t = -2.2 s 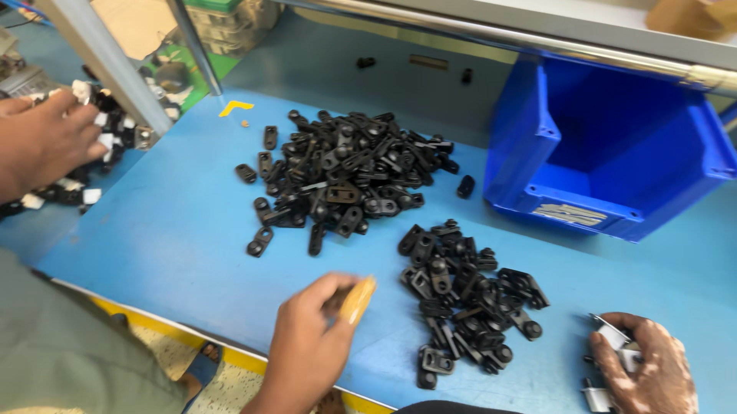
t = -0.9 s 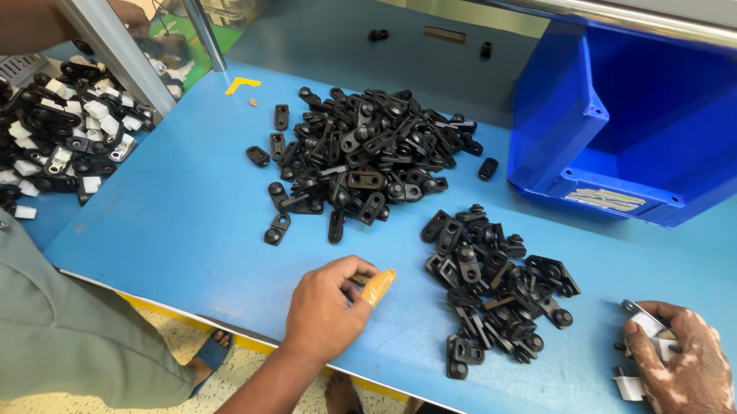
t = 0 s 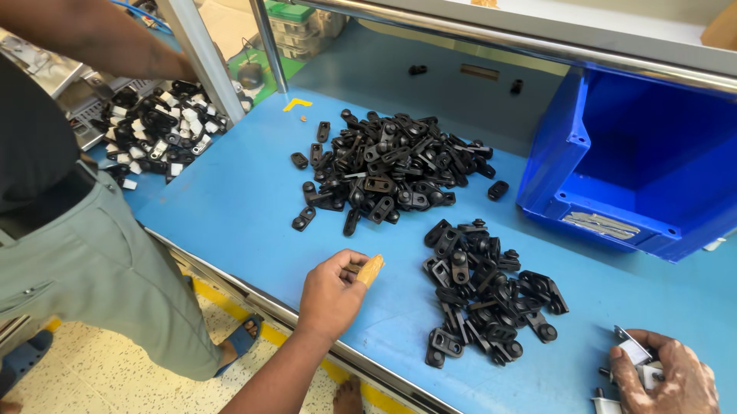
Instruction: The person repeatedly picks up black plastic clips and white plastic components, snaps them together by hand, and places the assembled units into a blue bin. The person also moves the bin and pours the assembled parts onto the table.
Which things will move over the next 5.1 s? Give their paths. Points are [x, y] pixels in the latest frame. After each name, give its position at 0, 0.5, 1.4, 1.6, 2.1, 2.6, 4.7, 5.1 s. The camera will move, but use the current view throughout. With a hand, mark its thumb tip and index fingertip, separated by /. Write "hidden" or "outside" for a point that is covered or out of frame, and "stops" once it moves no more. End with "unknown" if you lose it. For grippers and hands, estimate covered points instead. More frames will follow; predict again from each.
left hand: [371, 275]/[372, 267] [366, 278]/[369, 269] [293, 329]/[333, 351] [269, 335]/[268, 347] [191, 117]/[178, 122] [250, 385]/[238, 387] [320, 233]/[312, 218] [322, 234]/[315, 222]

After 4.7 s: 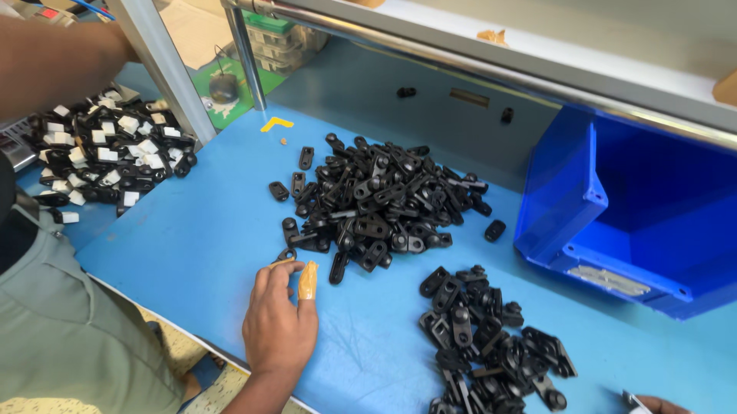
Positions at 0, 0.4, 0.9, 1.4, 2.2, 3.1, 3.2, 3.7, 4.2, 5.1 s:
handful of black plastic clips: hidden hidden hidden hidden [291, 189] [312, 272] [322, 291] [453, 333] [453, 333] hidden
left hand: [307, 288]/[297, 269] [309, 289]/[301, 274] [309, 290]/[300, 281] [309, 290]/[299, 284] [304, 167]/[304, 147] [326, 294]/[308, 258] [343, 306]/[317, 282] [453, 319]/[439, 288] [441, 341]/[419, 310] [390, 344]/[367, 314]

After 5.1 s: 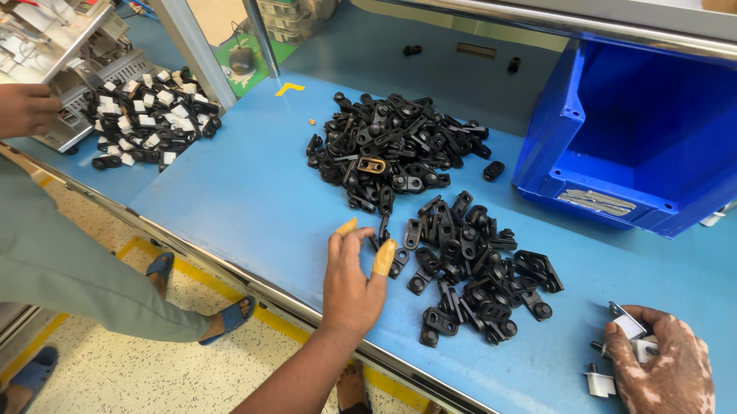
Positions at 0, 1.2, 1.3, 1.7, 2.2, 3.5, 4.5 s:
black plastic clip: [379, 240] [379, 240] [379, 240] [379, 240] [379, 240] [356, 235] [347, 250]
left hand: [387, 252]/[368, 230] [390, 267]/[371, 239] [391, 267]/[371, 239] [388, 275]/[372, 239] [390, 272]/[373, 241] [355, 250]/[353, 232] [343, 237]/[354, 242]
right hand: [609, 331]/[630, 325] [615, 331]/[642, 323] [616, 332]/[643, 323] [616, 331]/[638, 322] [615, 332]/[640, 323] [602, 334]/[623, 328] [592, 337]/[612, 325]

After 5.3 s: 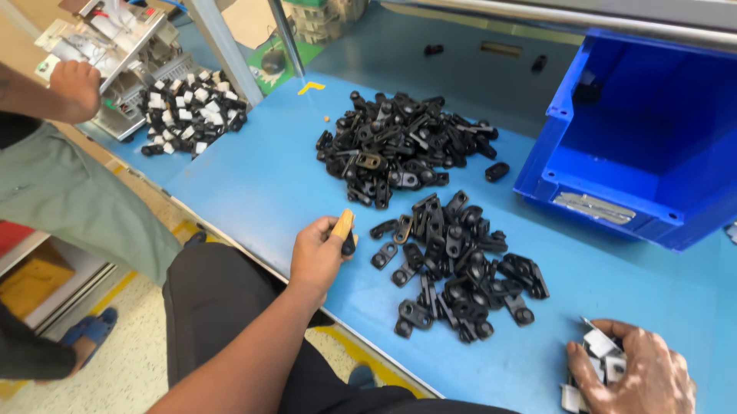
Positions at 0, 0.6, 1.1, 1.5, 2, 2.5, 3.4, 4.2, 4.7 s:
right hand: [575, 349]/[602, 334] [587, 362]/[614, 344] [593, 367]/[622, 352] [599, 371]/[626, 358] [595, 371]/[620, 358] stops

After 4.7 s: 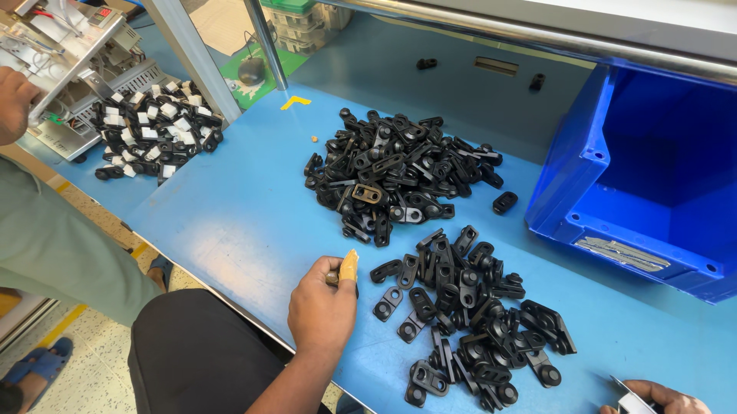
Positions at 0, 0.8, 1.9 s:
right hand: [604, 407]/[628, 388] [602, 402]/[625, 382] [582, 376]/[624, 365]

